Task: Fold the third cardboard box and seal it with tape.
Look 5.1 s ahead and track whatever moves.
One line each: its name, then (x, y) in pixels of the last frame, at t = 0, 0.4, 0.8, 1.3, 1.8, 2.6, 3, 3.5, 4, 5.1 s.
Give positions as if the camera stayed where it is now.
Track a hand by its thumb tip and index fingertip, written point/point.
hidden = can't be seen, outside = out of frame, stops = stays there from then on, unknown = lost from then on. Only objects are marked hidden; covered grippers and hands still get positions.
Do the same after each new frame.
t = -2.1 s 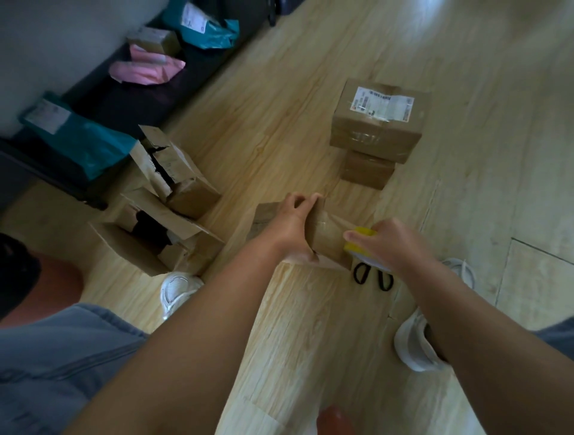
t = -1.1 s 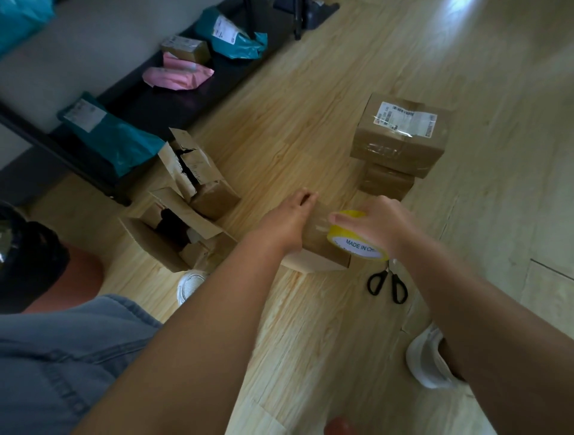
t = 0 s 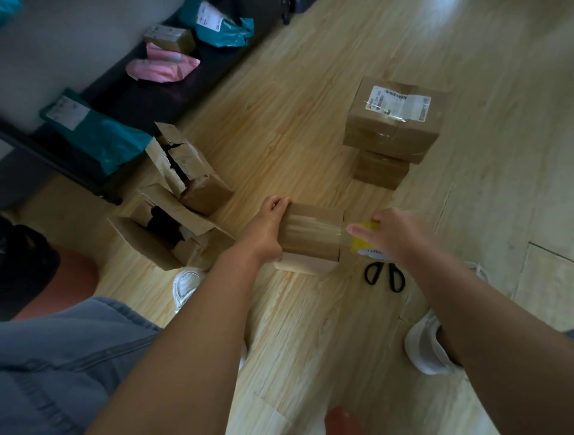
small plain brown cardboard box: (305, 237) (306, 237) (311, 235) (302, 233) (302, 231) (310, 236) (300, 234) (290, 232) (315, 236) (307, 238)
yellow roll of packing tape: (371, 240) (363, 242) (359, 246) (355, 247) (368, 246) (368, 244) (351, 238) (356, 244) (348, 225) (338, 231)
left hand: (281, 258)/(290, 198) (280, 248)/(289, 193) (318, 257)/(316, 200) (324, 255)/(332, 199) (327, 265)/(336, 196) (310, 259)/(304, 190) (302, 245)/(322, 183) (300, 243)/(319, 193) (290, 251)/(295, 190) (271, 253)/(274, 214)
right hand: (346, 221)/(371, 222) (343, 224)/(367, 221) (343, 225)/(366, 220) (340, 234)/(361, 232) (355, 227)/(375, 252) (351, 220)/(381, 242) (334, 224)/(356, 215) (339, 234)/(365, 252) (333, 211)/(359, 225) (318, 210)/(349, 230)

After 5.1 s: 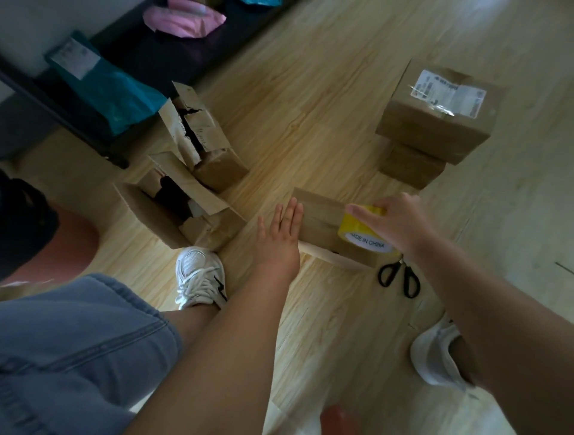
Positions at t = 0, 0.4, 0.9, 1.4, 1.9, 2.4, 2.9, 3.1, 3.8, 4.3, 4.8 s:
small plain brown cardboard box: (328, 231) (337, 231) (336, 230) (333, 229) (333, 221) (323, 218) (337, 228) (342, 229) (349, 228) (323, 228) (334, 231)
yellow roll of packing tape: (368, 230) (421, 251) (408, 252) (402, 253) (400, 252) (406, 243) (435, 244) (428, 245) (438, 238) (387, 223) (392, 227)
left hand: (287, 242)/(295, 200) (286, 244)/(297, 201) (293, 248)/(298, 201) (321, 258)/(329, 214) (359, 253)/(373, 206) (344, 255)/(370, 194) (335, 256)/(347, 176) (337, 257)/(346, 174) (339, 261)/(341, 180) (305, 266)/(301, 184) (340, 216)/(320, 191)
right hand: (349, 203)/(379, 230) (401, 221)/(438, 245) (392, 230)/(410, 247) (389, 229)/(403, 238) (390, 230)/(400, 232) (399, 217)/(407, 238) (394, 222)/(438, 232) (409, 216)/(430, 240) (413, 215)/(439, 224) (366, 205)/(395, 207) (371, 211)/(402, 212)

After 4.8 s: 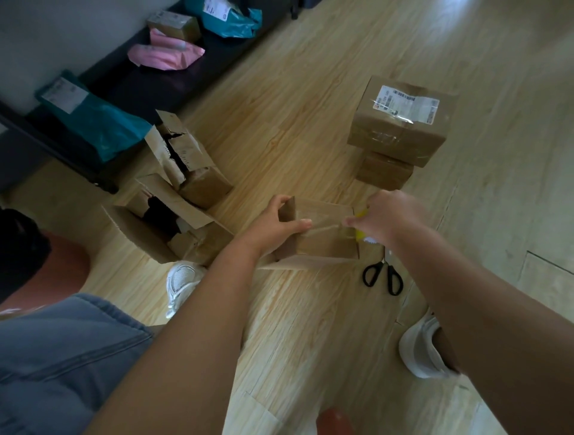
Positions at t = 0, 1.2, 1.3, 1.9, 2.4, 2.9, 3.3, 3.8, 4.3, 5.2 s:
small plain brown cardboard box: (310, 235) (298, 227) (299, 227) (299, 221) (300, 225) (305, 247) (302, 248) (308, 255) (310, 251) (304, 263)
yellow roll of packing tape: (363, 227) (358, 233) (358, 239) (343, 241) (351, 223) (334, 210) (327, 210) (330, 216) stops
black-handled scissors: (383, 267) (383, 267) (383, 267) (383, 267) (383, 267) (383, 267) (383, 267) (386, 261) (386, 263) (388, 244)
left hand: (314, 220)/(295, 199) (277, 213)/(282, 197) (280, 212)/(283, 197) (319, 218)/(311, 189) (318, 211)/(306, 189) (309, 230)/(291, 225) (306, 231)/(288, 226) (299, 222)/(288, 218) (300, 224)/(290, 222) (304, 220)/(296, 224)
right hand: (343, 213)/(373, 213) (334, 212)/(368, 222) (338, 218)/(370, 229) (334, 225)/(352, 236) (357, 203)/(375, 203) (332, 216)/(332, 216) (323, 222)/(322, 217) (384, 257)/(388, 265) (371, 276)/(385, 280) (380, 242)/(389, 269)

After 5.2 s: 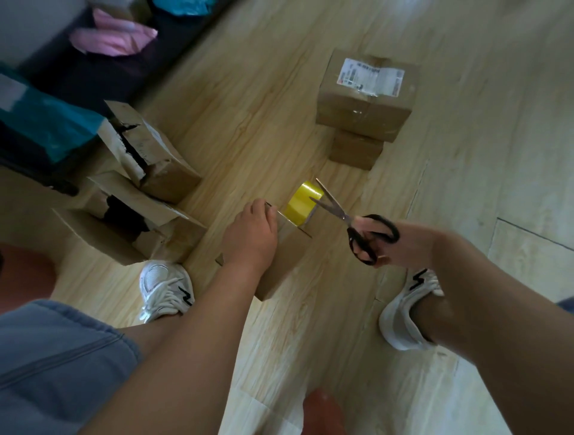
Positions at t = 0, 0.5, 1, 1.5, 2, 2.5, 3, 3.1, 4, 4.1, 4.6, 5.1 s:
yellow roll of packing tape: (303, 203) (303, 203) (299, 203) (298, 203) (291, 193) (290, 191) (300, 199) (303, 200) (320, 192) (320, 192) (320, 198) (320, 208)
black-handled scissors: (353, 223) (335, 244) (317, 228) (318, 225) (318, 229) (351, 237) (347, 250) stops
left hand: (272, 206)/(265, 211) (272, 203)/(263, 198) (289, 201)/(289, 200) (294, 201)/(290, 195) (290, 192)/(284, 185) (289, 192)/(285, 183) (296, 196)/(296, 189) (298, 196)/(302, 193) (307, 188)/(302, 172) (304, 182)/(302, 176) (297, 176)/(296, 180) (302, 186)/(303, 189)
right hand: (347, 222)/(360, 248) (325, 238)/(338, 268) (306, 235)/(323, 256) (309, 247)/(330, 258) (314, 248)/(333, 263) (350, 255)/(361, 268) (353, 225)/(354, 213) (335, 206)/(342, 170) (327, 206)/(327, 199) (327, 207)/(327, 201) (325, 212)/(326, 208) (321, 214)/(324, 211)

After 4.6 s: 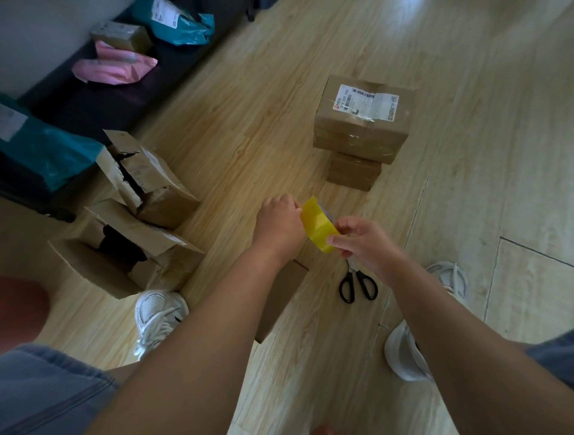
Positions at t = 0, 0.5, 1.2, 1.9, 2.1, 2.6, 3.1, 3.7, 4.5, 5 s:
small plain brown cardboard box: (280, 294) (280, 294) (280, 294) (280, 294) (280, 294) (268, 290) (280, 245) (280, 245) (276, 237) (256, 254)
yellow roll of packing tape: (319, 224) (320, 234) (342, 216) (355, 238) stops
left hand: (295, 204)/(294, 207) (301, 213)/(302, 216) (302, 223)/(318, 213) (273, 220)/(281, 214) (251, 229)/(256, 232) (265, 250)/(263, 254) (273, 241)/(281, 249) (288, 250)/(276, 262) (287, 250)/(282, 224) (264, 256)/(231, 244)
right hand: (325, 239)/(325, 234) (321, 241)/(324, 238) (339, 229)/(346, 219) (364, 254)/(359, 245) (325, 226)/(322, 231) (290, 248)/(285, 235) (293, 256)/(300, 228) (297, 256)/(308, 240) (301, 257)/(300, 244) (305, 258)/(306, 254)

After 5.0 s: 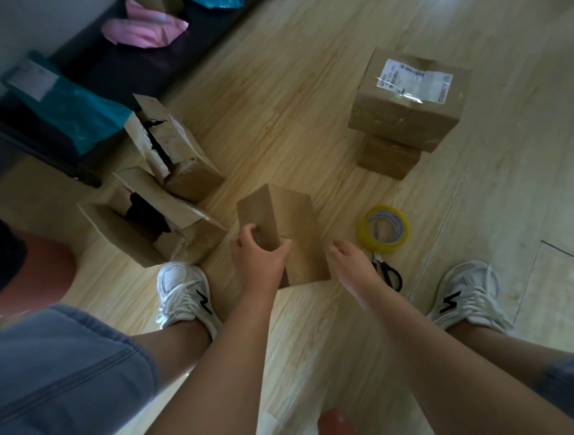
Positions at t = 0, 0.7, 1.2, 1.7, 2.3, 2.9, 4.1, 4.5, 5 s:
small plain brown cardboard box: (284, 235) (299, 234) (301, 235) (296, 227) (293, 230) (294, 237) stops
yellow roll of packing tape: (383, 228) (383, 228) (383, 228) (385, 227) (375, 221) (346, 233) (337, 250) (351, 254) (365, 274)
left hand: (290, 239)/(257, 223) (283, 244)/(270, 234) (302, 258)/(295, 226) (330, 260)/(308, 227) (325, 246)/(310, 226) (328, 219)/(322, 211) (320, 218)/(320, 224) (318, 214)/(321, 225) (317, 201)/(318, 215)
right hand: (331, 244)/(331, 239) (332, 256)/(331, 243) (341, 267)/(330, 245) (394, 251)/(384, 232) (391, 229)/(383, 221) (359, 238)/(350, 228) (331, 255)/(333, 249) (337, 234)/(347, 247) (355, 234)/(365, 264)

